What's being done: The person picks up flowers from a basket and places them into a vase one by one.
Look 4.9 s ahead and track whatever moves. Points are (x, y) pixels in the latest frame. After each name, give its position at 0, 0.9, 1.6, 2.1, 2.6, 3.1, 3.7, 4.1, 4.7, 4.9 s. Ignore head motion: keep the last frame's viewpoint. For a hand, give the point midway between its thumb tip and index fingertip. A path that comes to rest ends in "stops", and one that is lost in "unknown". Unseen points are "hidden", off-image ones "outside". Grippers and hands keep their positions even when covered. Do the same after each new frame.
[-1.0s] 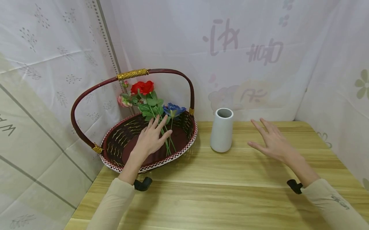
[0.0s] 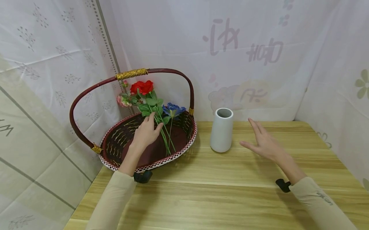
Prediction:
large red rose with leafy stem: (147, 104) (147, 104) (147, 104) (147, 104) (147, 104) (147, 104) (147, 103) (142, 99) (139, 94) (138, 92)
left hand: (153, 118) (151, 116) (148, 113) (146, 113) (148, 114) (149, 115) (149, 114) (146, 111) (143, 107) (143, 105)
right hand: (242, 131) (233, 130) (226, 130) (223, 131) (220, 132) stops

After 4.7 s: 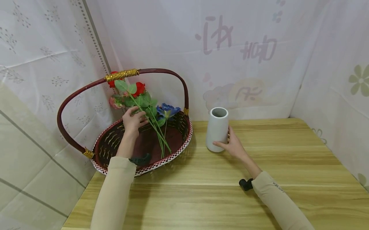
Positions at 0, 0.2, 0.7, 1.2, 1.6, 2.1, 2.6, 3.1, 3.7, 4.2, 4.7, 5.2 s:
large red rose with leafy stem: (131, 95) (129, 94) (131, 93) (137, 91) (141, 91) (144, 95) (146, 100) (153, 104) (162, 104) (161, 93) (156, 83) (150, 73)
left hand: (136, 109) (136, 107) (137, 105) (143, 102) (148, 103) (153, 108) (157, 114) (165, 120) (174, 125) (173, 117) (168, 106) (166, 94)

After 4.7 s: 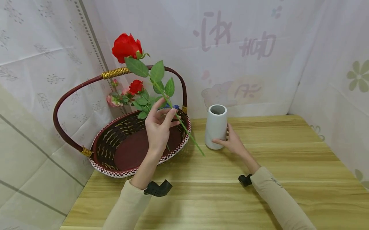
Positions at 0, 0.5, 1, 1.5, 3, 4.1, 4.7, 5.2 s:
large red rose with leafy stem: (154, 80) (147, 70) (141, 66) (135, 65) (169, 62) (203, 66) (217, 72) (222, 75)
left hand: (166, 103) (163, 92) (159, 82) (160, 77) (181, 77) (203, 88) (211, 93) (213, 97)

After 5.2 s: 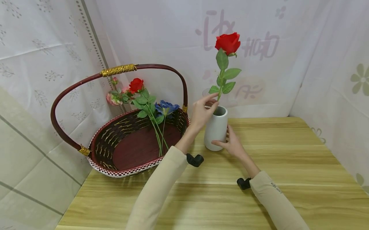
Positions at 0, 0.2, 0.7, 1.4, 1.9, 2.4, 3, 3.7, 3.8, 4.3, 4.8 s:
large red rose with leafy stem: (224, 75) (226, 78) (233, 84) (236, 86) stops
left hand: (214, 97) (216, 99) (220, 104) (221, 106) (224, 109) (222, 108) (220, 108) (211, 107) (208, 107) (201, 107) (192, 107)

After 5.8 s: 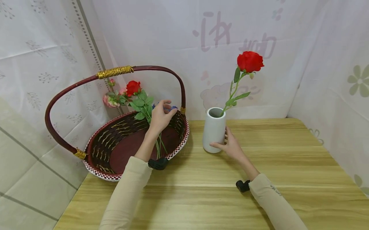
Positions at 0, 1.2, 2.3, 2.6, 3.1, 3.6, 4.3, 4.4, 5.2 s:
blue iris with thin stem: (163, 112) (163, 112) (162, 111) (162, 110) (162, 105) (161, 100) (156, 93) (156, 92) (160, 95)
left hand: (169, 105) (158, 117) (157, 125) (157, 124) (158, 120) (158, 113) (158, 107) (158, 106) (165, 110)

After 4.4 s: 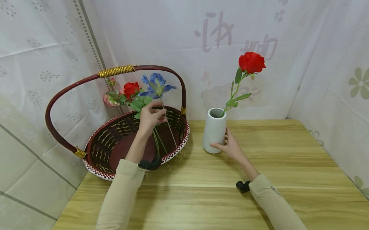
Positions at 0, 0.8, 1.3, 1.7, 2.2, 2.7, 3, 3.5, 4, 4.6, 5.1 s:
blue iris with thin stem: (159, 91) (162, 95) (165, 97) (170, 93) (174, 81) (179, 70) (178, 66) (174, 58) (178, 60) (187, 60) (196, 65)
left hand: (159, 106) (166, 110) (171, 113) (175, 112) (178, 102) (182, 90) (184, 85) (182, 76) (185, 75) (193, 75) (199, 81)

